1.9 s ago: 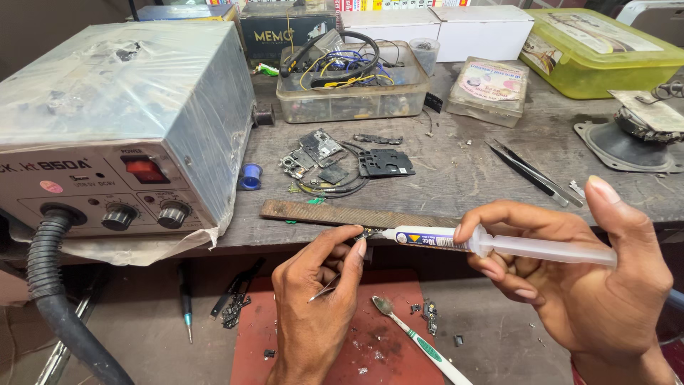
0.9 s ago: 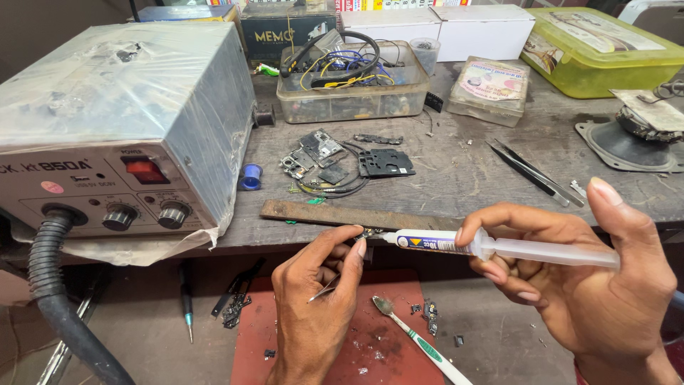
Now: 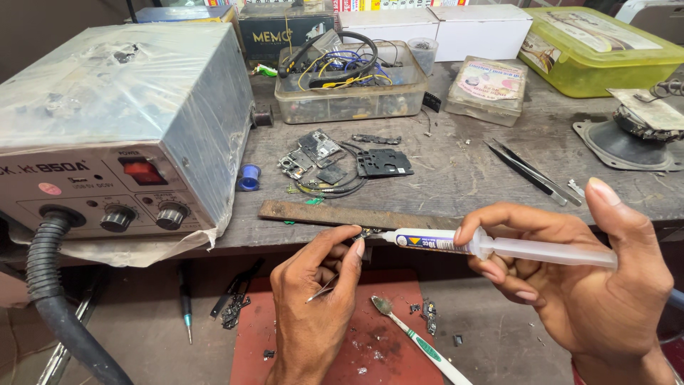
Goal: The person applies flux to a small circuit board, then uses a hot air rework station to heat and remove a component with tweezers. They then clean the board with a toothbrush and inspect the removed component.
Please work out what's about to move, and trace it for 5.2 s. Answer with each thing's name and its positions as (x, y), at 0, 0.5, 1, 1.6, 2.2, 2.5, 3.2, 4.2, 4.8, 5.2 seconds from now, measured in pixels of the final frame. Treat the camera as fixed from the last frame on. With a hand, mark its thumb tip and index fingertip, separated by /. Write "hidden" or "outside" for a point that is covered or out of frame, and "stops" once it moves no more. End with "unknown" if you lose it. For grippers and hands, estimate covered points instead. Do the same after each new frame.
white flux syringe: (487, 245) (487, 244) (485, 244) (491, 242) (446, 270) (421, 279) (462, 210) (467, 193) (479, 183) (481, 176)
black metal tweezers: (322, 291) (323, 291) (322, 291) (321, 291) (297, 315) (285, 311) (302, 285) (308, 287) (305, 285) (314, 279)
left hand: (360, 244)/(357, 227) (360, 246)/(358, 228) (360, 246)/(358, 229) (359, 246)/(357, 229) (344, 253)/(332, 240) (339, 252)/(326, 244) (351, 247)/(349, 246) (353, 247)/(350, 241) (352, 249)/(348, 248) (359, 252)/(348, 258)
right hand: (608, 181)/(471, 232) (607, 180)/(472, 232) (606, 181)/(471, 230) (612, 182)/(474, 230) (552, 295)/(434, 262) (531, 354)/(418, 286) (437, 260)/(447, 201) (463, 218)/(463, 179) (494, 196)/(479, 167) (488, 188)/(484, 156)

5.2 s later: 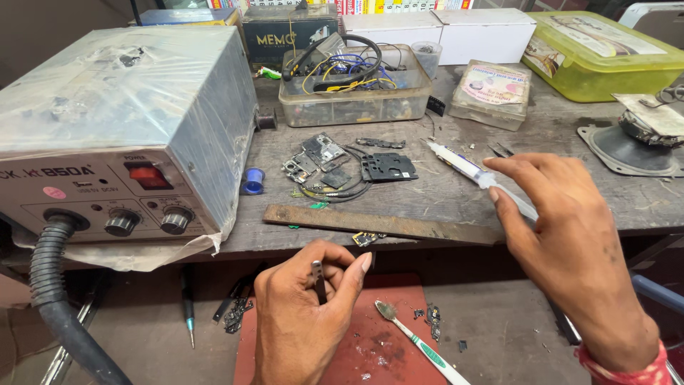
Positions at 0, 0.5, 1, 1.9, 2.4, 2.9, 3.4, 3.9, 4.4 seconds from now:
black metal tweezers: (320, 284) (336, 297) (371, 306) (374, 273) (336, 261) (328, 275) (296, 286) (145, 270) (82, 225)
left hand: (365, 258)/(354, 263) (389, 292)/(369, 275) (379, 309)/(380, 269) (351, 302)/(345, 279) (169, 229)/(152, 195) (106, 194)/(74, 150) outside outside outside
right hand: (495, 193)/(491, 161) (414, 281)/(411, 242) (371, 328)/(375, 301) (365, 290)/(359, 279) (325, 275)/(332, 273) (313, 290)/(319, 288) (276, 299)/(289, 291) (181, 276)/(160, 259) (70, 213)/(8, 117)

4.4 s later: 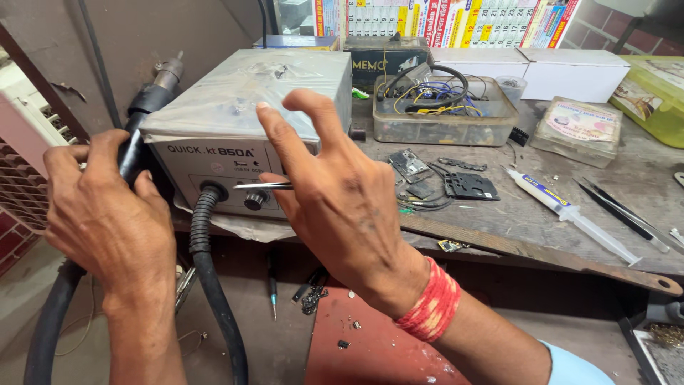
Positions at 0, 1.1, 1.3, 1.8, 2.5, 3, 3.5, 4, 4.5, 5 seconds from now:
black metal tweezers: (280, 186) (311, 182) (311, 182) (307, 182) (308, 180) (302, 181) (341, 200) (391, 224) (417, 221) (421, 202)
black hot air gun handpiece: (138, 134) (128, 126) (130, 126) (132, 114) (158, 114) (211, 137) (246, 145) (387, 161) (422, 174) (444, 160)
left hand: (145, 182)/(120, 143) (146, 171)/(117, 136) (145, 167)/(117, 138) (135, 156)/(111, 125) (138, 167)/(115, 127) (177, 187)/(163, 144) (202, 184)/(193, 132) (300, 192)/(317, 146) (371, 196)/(391, 138) (379, 174)/(414, 115)
right hand: (267, 178)/(265, 106) (279, 164)/(272, 130) (279, 163)/(272, 130) (281, 161)/(273, 131) (294, 162)/(275, 130) (286, 157)/(273, 130) (294, 179)/(294, 153) (362, 172)/(372, 122) (388, 182)/(395, 136) (399, 182)/(408, 131)

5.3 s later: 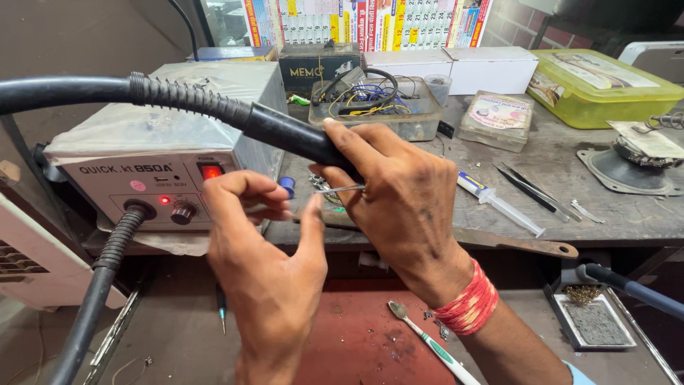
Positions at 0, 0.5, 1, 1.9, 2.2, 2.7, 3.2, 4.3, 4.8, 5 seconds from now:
black metal tweezers: (353, 188) (359, 175) (370, 169) (480, 213) (482, 222) (470, 261) (457, 252) (452, 268) (452, 267) (463, 265)
black hot air gun handpiece: (318, 145) (317, 130) (323, 131) (298, 140) (290, 144) (296, 144) (296, 145) (301, 135) (293, 139) (293, 134)
left hand: (322, 201)/(271, 185) (355, 172)/(315, 111) (362, 169)/(309, 112) (335, 161)/(283, 104) (319, 163)/(282, 114) (325, 165)/(289, 115) (322, 164)/(290, 117) (326, 151)/(309, 114) (318, 154)/(295, 116) (317, 154)/(300, 120)
right hand: (318, 173)/(329, 122) (325, 161)/(332, 107) (322, 158)/(337, 112) (515, 154)/(446, 209) (458, 198)/(443, 212) (445, 255)/(447, 241) (430, 246)/(436, 240) (427, 260)/(436, 251) (427, 261)/(435, 249) (440, 256)/(448, 243)

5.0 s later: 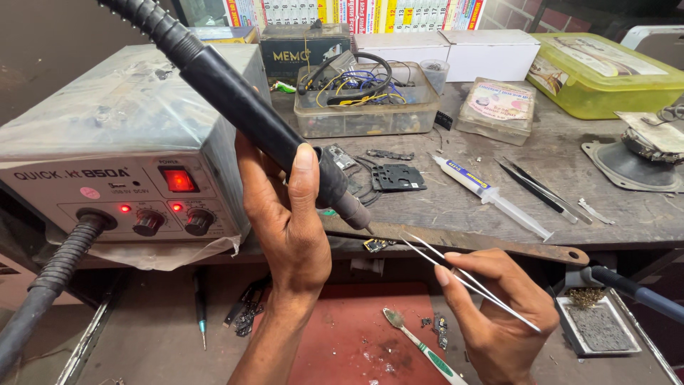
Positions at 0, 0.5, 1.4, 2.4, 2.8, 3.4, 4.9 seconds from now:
black metal tweezers: (470, 282) (477, 276) (466, 277) (462, 280) (465, 280) (475, 263) (460, 288)
black hot air gun handpiece: (273, 135) (281, 121) (283, 123) (284, 125) (269, 120) (263, 112) (280, 113)
left hand: (302, 160)/(281, 117) (311, 130)/(275, 75) (312, 135)/(278, 87) (313, 140)/(283, 98) (300, 145)/(268, 91) (292, 120)/(261, 79) (311, 128)/(272, 79)
right hand: (444, 271)/(454, 257) (454, 267)/(466, 257) (445, 272)/(458, 262) (441, 275)/(452, 266) (444, 274)/(464, 264) (455, 259)/(470, 246) (444, 287)/(461, 277)

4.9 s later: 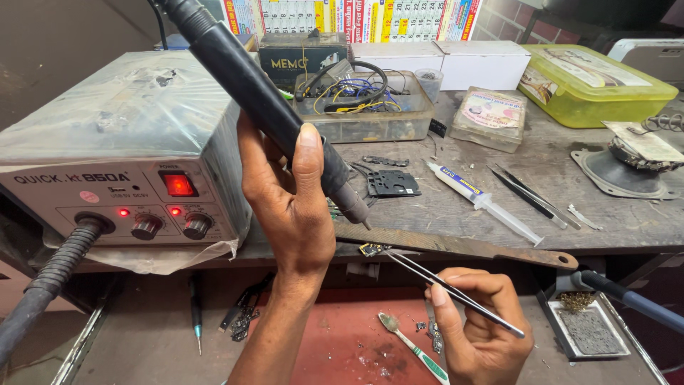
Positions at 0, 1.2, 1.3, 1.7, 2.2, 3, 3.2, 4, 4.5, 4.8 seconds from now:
black hot air gun handpiece: (278, 122) (300, 127) stops
left hand: (308, 136)/(270, 89) (329, 143)/(298, 101) stops
right hand: (438, 291)/(455, 281) (437, 290)/(450, 281) (435, 291)/(448, 282) (429, 290)/(443, 281) (429, 288)/(441, 279) (430, 288)/(441, 281) (429, 289)/(441, 281) (432, 288)/(443, 277) stops

